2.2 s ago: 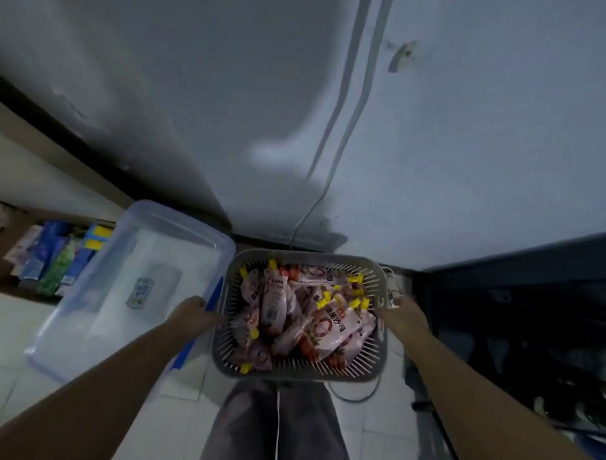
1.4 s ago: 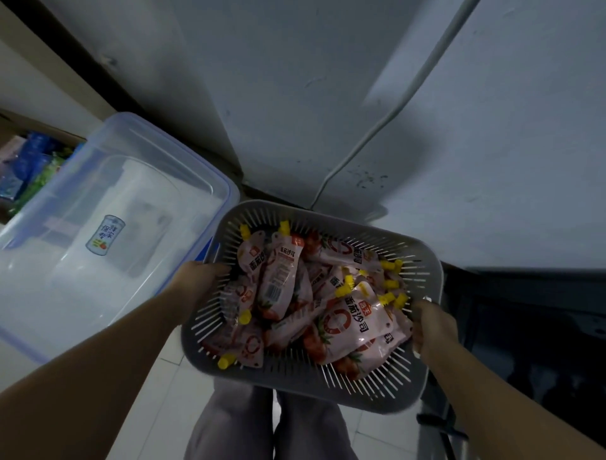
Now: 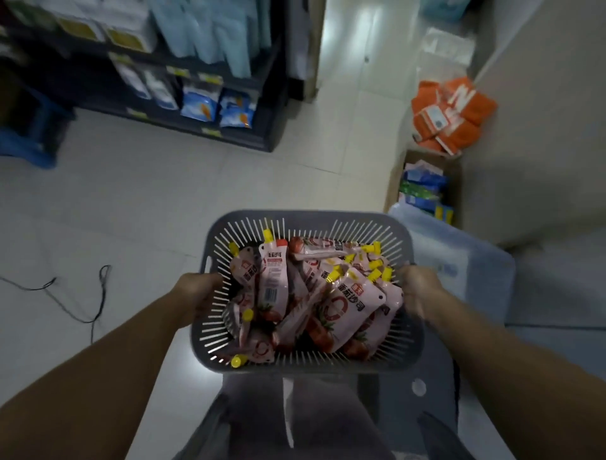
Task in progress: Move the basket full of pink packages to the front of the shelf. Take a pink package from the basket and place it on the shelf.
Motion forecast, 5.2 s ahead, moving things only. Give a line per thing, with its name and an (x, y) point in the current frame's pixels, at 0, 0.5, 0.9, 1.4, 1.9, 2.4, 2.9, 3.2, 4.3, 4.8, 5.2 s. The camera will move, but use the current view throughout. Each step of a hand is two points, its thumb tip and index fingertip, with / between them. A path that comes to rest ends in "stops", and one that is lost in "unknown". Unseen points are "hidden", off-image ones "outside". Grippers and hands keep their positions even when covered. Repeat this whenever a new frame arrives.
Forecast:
gray plastic basket: (308, 291) (118, 189) (35, 121) outside outside outside outside outside outside stops
pink ketchup pouch with yellow cap: (239, 321) (239, 321) (239, 321) (239, 321) (239, 321) (239, 321) (239, 321) (239, 321) outside outside outside
pink ketchup pouch with yellow cap: (298, 318) (298, 318) (298, 318) (298, 318) (298, 318) (298, 318) (298, 318) (298, 318) outside outside outside
left hand: (223, 283)/(214, 287) (24, 221)/(3, 220) outside outside outside outside outside outside outside outside outside
right hand: (395, 276)/(389, 277) (207, 143)/(204, 149) (112, 72)/(114, 83) (10, 1)/outside outside outside outside outside outside outside outside

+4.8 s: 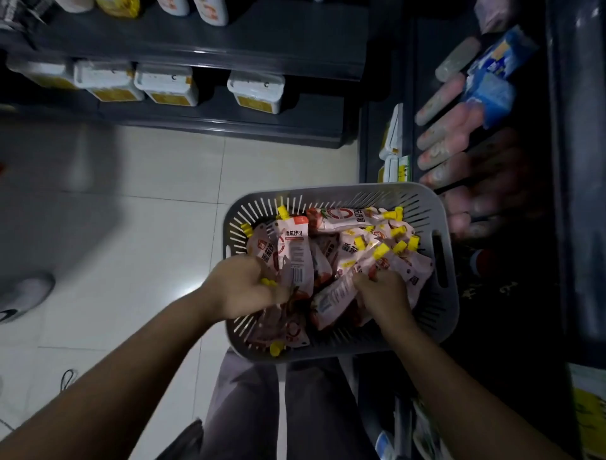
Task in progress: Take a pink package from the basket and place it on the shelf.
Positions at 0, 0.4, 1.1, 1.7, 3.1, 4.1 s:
pink ketchup pouch with yellow cap: (269, 302) (286, 259) (272, 262) (309, 226) hidden hidden
pink ketchup pouch with yellow cap: (339, 295) (327, 279) (313, 278) (364, 224) outside outside
left hand: (293, 287)/(277, 298) (292, 216)/(299, 224) (288, 282)/(284, 270) (323, 265)/(325, 237) unknown
right hand: (356, 275)/(360, 295) (325, 260)/(330, 274) (308, 274)/(318, 266) (391, 238)/(382, 221) unknown

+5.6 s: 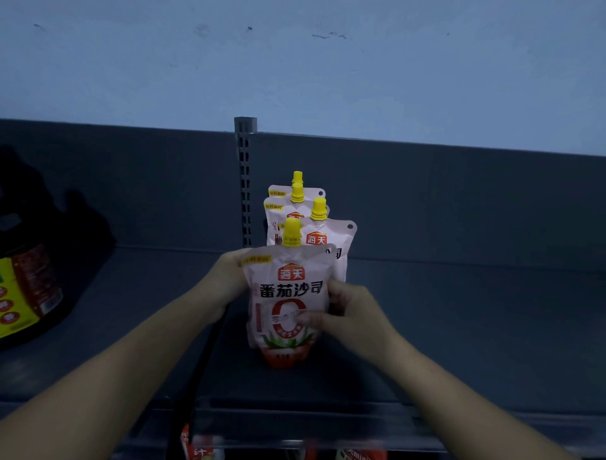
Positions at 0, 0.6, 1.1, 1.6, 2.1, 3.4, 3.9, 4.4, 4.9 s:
pink ketchup pouch with yellow cap: (289, 304) (405, 275) (409, 274) (409, 274) (409, 274) (381, 285) (295, 279) (296, 280) (295, 291)
pink ketchup pouch with yellow cap: (322, 248) (318, 269) (301, 269) (286, 258) (288, 259) (290, 247) stops
left hand: (263, 277)/(271, 263) (298, 287)/(301, 265) (286, 284)/(288, 268) (291, 296)/(283, 265) (289, 300)/(274, 263) (348, 307)/(348, 295) (267, 300)/(275, 293) (268, 303)/(275, 292) (172, 332)/(181, 330)
right hand: (302, 319)/(296, 295) (401, 287)/(406, 270) (353, 281)/(347, 261) (299, 292)/(312, 268) (299, 295)/(319, 271) (387, 317)/(383, 296) (307, 308)/(312, 296) (306, 316)/(309, 297) (311, 336)/(318, 325)

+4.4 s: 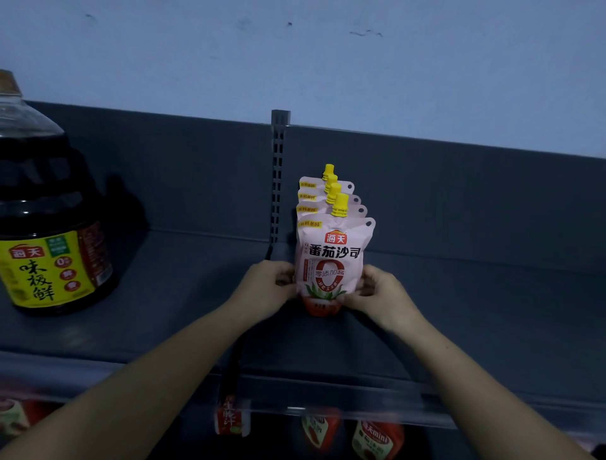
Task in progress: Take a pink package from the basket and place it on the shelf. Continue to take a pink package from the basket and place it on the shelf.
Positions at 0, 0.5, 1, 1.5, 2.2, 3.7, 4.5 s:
left hand: (301, 286)/(307, 277) (217, 307)/(229, 304) outside unknown
right hand: (337, 300)/(341, 283) (346, 317)/(354, 307) outside/(136, 451) outside outside outside outside

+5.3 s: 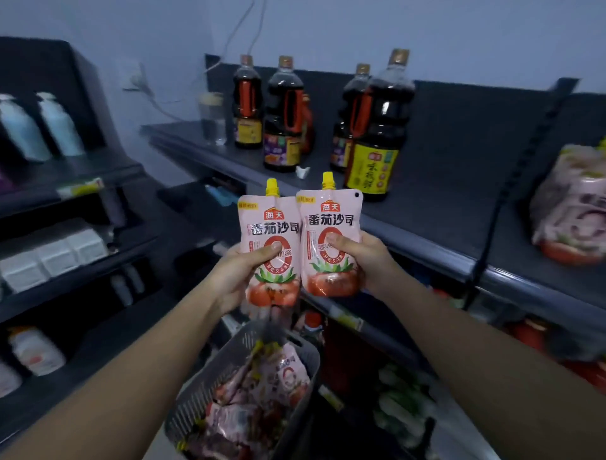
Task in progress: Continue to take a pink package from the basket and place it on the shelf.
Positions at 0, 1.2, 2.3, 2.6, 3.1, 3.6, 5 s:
pink ketchup pouch with yellow cap: (272, 249) outside outside outside outside outside outside
pink ketchup pouch with yellow cap: (330, 242) outside outside outside outside outside outside
left hand: (282, 251)/(287, 244) outside outside outside outside outside outside
right hand: (326, 241)/(322, 233) outside outside outside outside outside outside

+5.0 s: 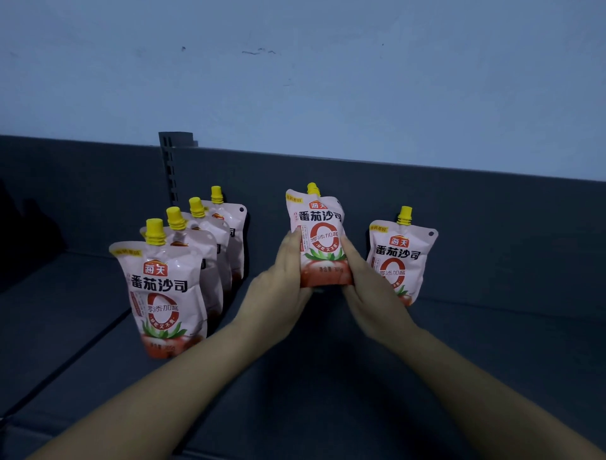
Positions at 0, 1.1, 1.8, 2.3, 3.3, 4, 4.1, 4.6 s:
pink ketchup pouch with yellow cap: (320, 239) (320, 247) (317, 253) (315, 251) (310, 252) (326, 259) (326, 259) hidden
pink ketchup pouch with yellow cap: (399, 263) (399, 263) (399, 263) (399, 263) (395, 265) (419, 271) (419, 271) hidden
left hand: (316, 278)/(299, 221) (322, 302)/(307, 226) (310, 281)/(310, 239) (289, 238)/(305, 245) (320, 279)/(284, 264) (267, 330)/(266, 319) (218, 357)/(217, 341) unknown
right hand: (335, 274)/(337, 229) (329, 279)/(340, 237) (315, 289)/(328, 266) (318, 284)/(329, 261) (388, 283)/(417, 288) (344, 302)/(369, 316) (285, 321)/(308, 336) outside

